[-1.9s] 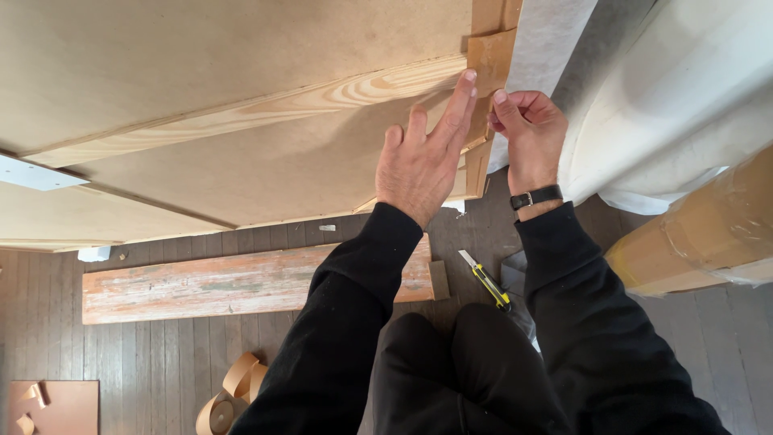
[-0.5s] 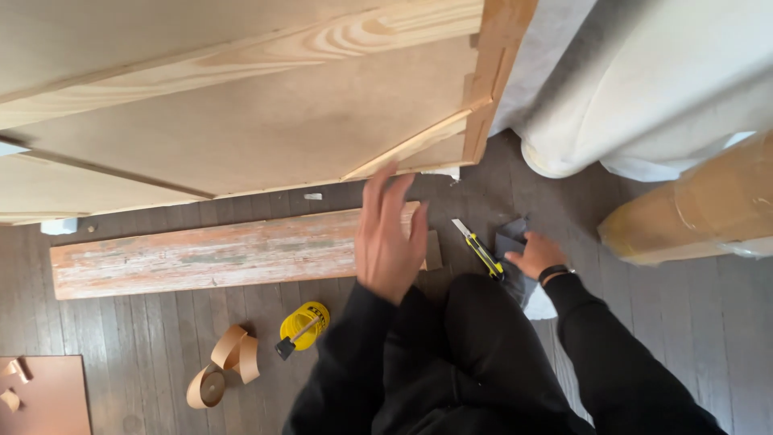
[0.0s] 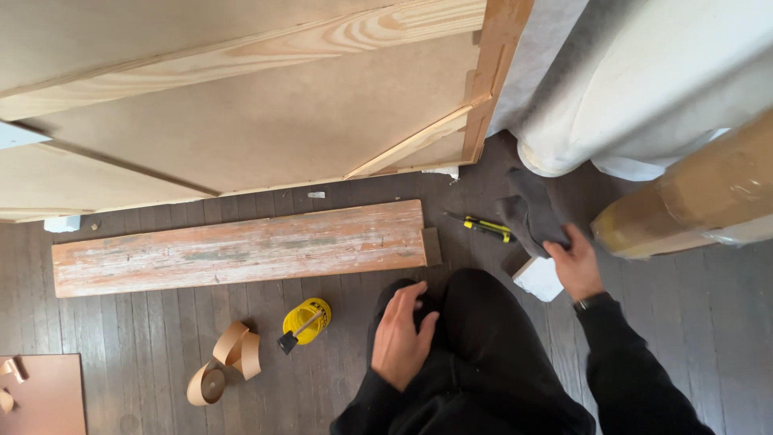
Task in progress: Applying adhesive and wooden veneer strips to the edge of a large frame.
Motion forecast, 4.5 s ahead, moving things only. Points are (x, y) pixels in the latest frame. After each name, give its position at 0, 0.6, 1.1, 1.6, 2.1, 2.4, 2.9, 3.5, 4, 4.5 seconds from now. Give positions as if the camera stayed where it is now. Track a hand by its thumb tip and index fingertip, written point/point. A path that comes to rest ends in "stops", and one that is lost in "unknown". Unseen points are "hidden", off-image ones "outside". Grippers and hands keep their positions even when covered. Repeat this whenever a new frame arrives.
grey cloth: (534, 214) (505, 399) (498, 401) (473, 412) (500, 418) (514, 337) (577, 108) (561, 40) outside (544, 47)
left hand: (432, 319)/(424, 286) (447, 358)/(458, 328) (439, 385)/(469, 372) (448, 425)/(458, 390) (461, 427)/outside (463, 360)/(490, 353) (462, 139)/(486, 102) (502, 10)/(464, 38) (496, 14)/(463, 38) (491, 6)/(461, 35)
right hand: (550, 246)/(560, 229) (550, 359)/(523, 344) (527, 414)/(508, 394) (504, 426)/(490, 388) (578, 365)/(526, 333) (525, 325)/(516, 309) (568, 80)/(583, 62) (540, 32)/(569, 22) outside (538, 45)/(557, 29)

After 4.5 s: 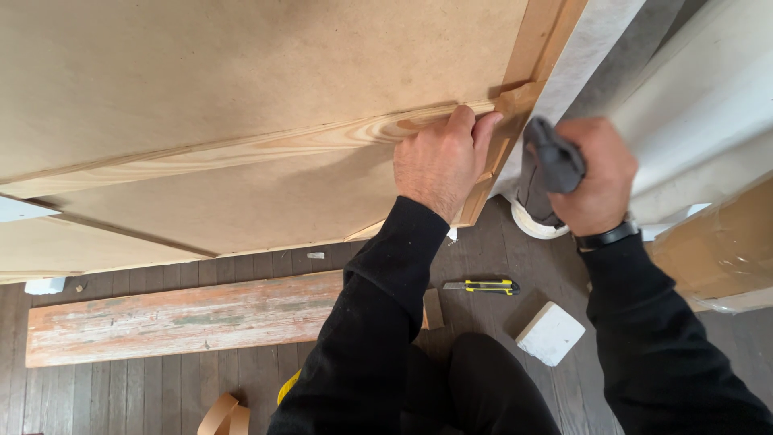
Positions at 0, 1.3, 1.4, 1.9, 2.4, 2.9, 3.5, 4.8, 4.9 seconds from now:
grey cloth: (550, 166) (543, 140) (548, 141) (529, 177) (522, 191) (498, 183) (489, 178) (459, 194) (491, 189)
left hand: (492, 113)/(463, 135) (424, 401)/(412, 419) (417, 414)/(412, 427) (413, 403)/(410, 418) (412, 403)/(411, 415) (410, 400)/(410, 409) (412, 400)/(406, 410) stops
right hand: (536, 146)/(554, 135) (536, 113)/(547, 83) (545, 113)/(553, 83) (525, 150)/(527, 124) (522, 163)/(529, 141) (499, 143)/(516, 131) (488, 143)/(504, 128) (456, 167)/(465, 143) (499, 156)/(517, 142)

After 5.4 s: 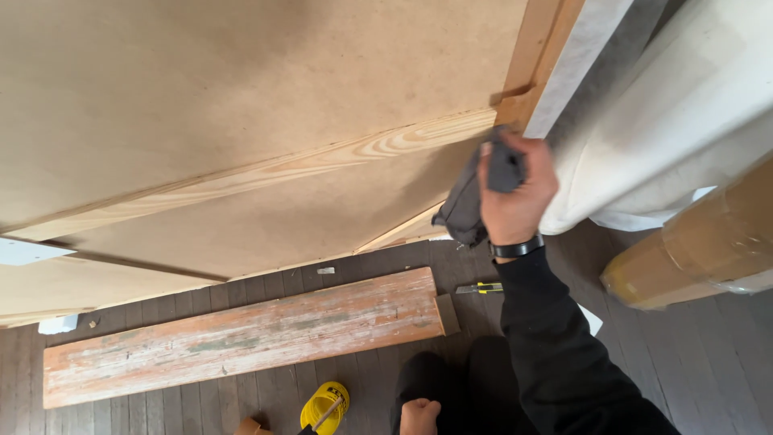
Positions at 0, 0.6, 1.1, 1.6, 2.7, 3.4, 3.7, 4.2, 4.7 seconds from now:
grey cloth: (481, 186) (514, 278) (533, 322) stops
yellow and black utility knife: (486, 288) (486, 288) (486, 288) (486, 288) (486, 288) (489, 305) (477, 303) (486, 300) (477, 304)
left hand: (432, 408)/(432, 418) (432, 405)/(433, 416) (432, 409)/(428, 419) (433, 408)/(430, 419) (433, 406)/(431, 418) (445, 395)/(434, 400) (451, 378)/(446, 378) (442, 379)/(436, 387) (434, 382)/(429, 393)
right hand: (485, 151)/(502, 138) (506, 296)/(516, 260) (522, 126)/(539, 129) (514, 125)/(542, 131) (509, 151)/(536, 155) (508, 306)/(508, 299) (496, 303)/(502, 294) (493, 115)/(562, 100) (489, 318)/(493, 302)

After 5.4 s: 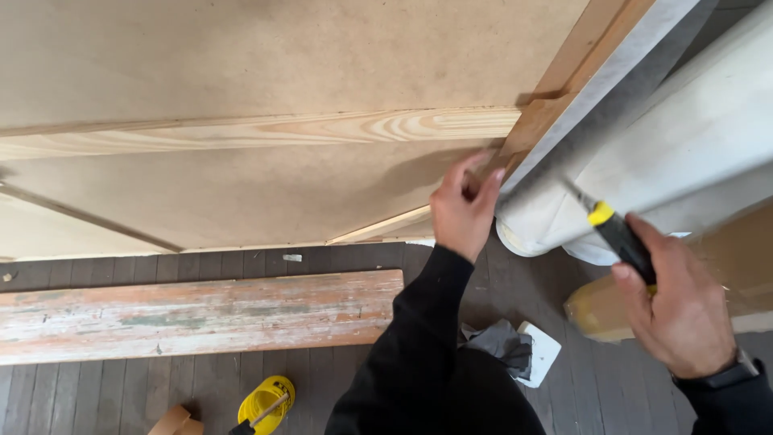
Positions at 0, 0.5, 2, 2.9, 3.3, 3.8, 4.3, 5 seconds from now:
yellow and black utility knife: (614, 230) (578, 263) (570, 183) (574, 183) (571, 178) (598, 227) (586, 186) (562, 179)
left hand: (500, 177)/(485, 156) (516, 142)/(504, 147) (548, 100)/(547, 103) (556, 101)/(558, 104) (558, 100)/(560, 103) (578, 81)/(550, 91) (553, 101)/(555, 90) (555, 101)/(557, 103)
right hand: (622, 263)/(636, 220) (587, 297)/(592, 262) (551, 225)/(582, 181) (551, 226)/(584, 178) (550, 227)/(583, 177) (572, 261)/(616, 221) (564, 230)/(599, 183) (538, 217)/(572, 179)

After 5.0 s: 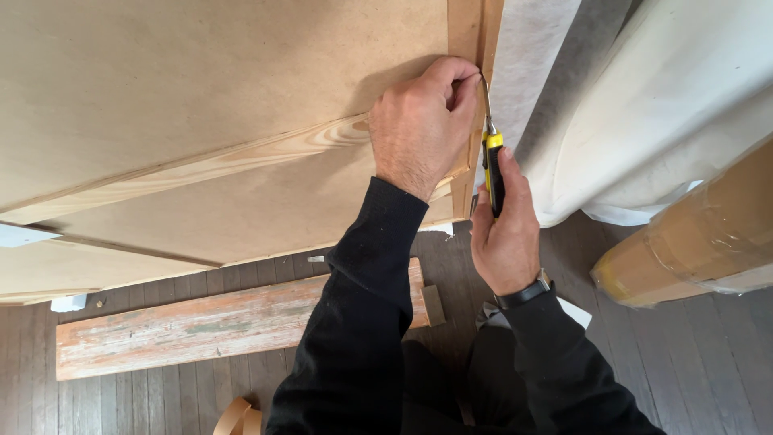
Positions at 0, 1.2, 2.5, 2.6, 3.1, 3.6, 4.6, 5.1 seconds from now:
yellow and black utility knife: (493, 157) (488, 153) (459, 302) (456, 301) (465, 290) stops
left hand: (466, 81)/(467, 83) (470, 76)/(469, 79) (408, 307)/(415, 326) (408, 356)/(405, 369) (409, 370)/(402, 392) (407, 365)/(401, 388) stops
right hand: (484, 197)/(506, 155) (477, 194)/(500, 154) (469, 316)/(465, 291) (470, 321)/(464, 298) (462, 137)/(473, 103) (465, 130)/(473, 83) (460, 122)/(478, 79) (456, 118)/(466, 84)

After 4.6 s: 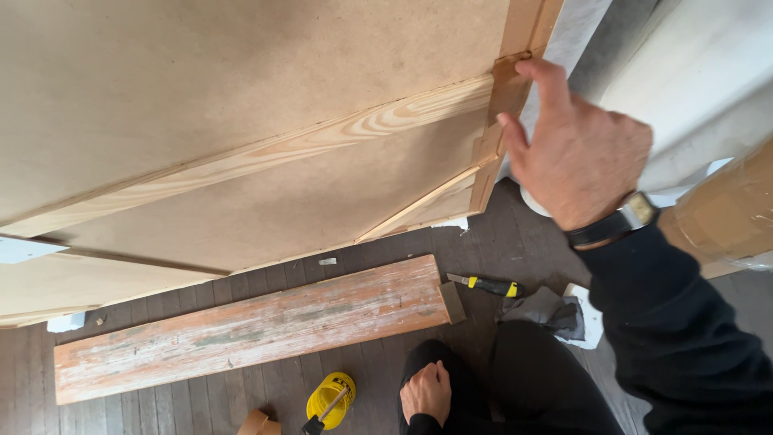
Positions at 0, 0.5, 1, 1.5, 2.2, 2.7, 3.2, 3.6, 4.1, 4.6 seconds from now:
small wooden block: (453, 302) (453, 302) (453, 302) (453, 302) (453, 302) (453, 302) (457, 292) (441, 270) (515, 67) (547, 47)
left hand: (438, 365)/(434, 388) (439, 364)/(435, 387) (440, 362)/(435, 385) (440, 363)/(436, 386) (443, 365)/(436, 387) (454, 336)/(448, 343) (472, 305)/(467, 296) (445, 284)/(435, 275) (506, 86)/(494, 38) (545, 48)/outside
right hand: (510, 108)/(535, 61) (505, 105)/(521, 67) (510, 114)/(525, 58) (516, 112)/(531, 61) (490, 324)/(513, 330) (527, 409)/(553, 434) (525, 412)/(551, 425) (517, 412)/(544, 428) (524, 411)/(551, 428) (525, 410)/(552, 427)

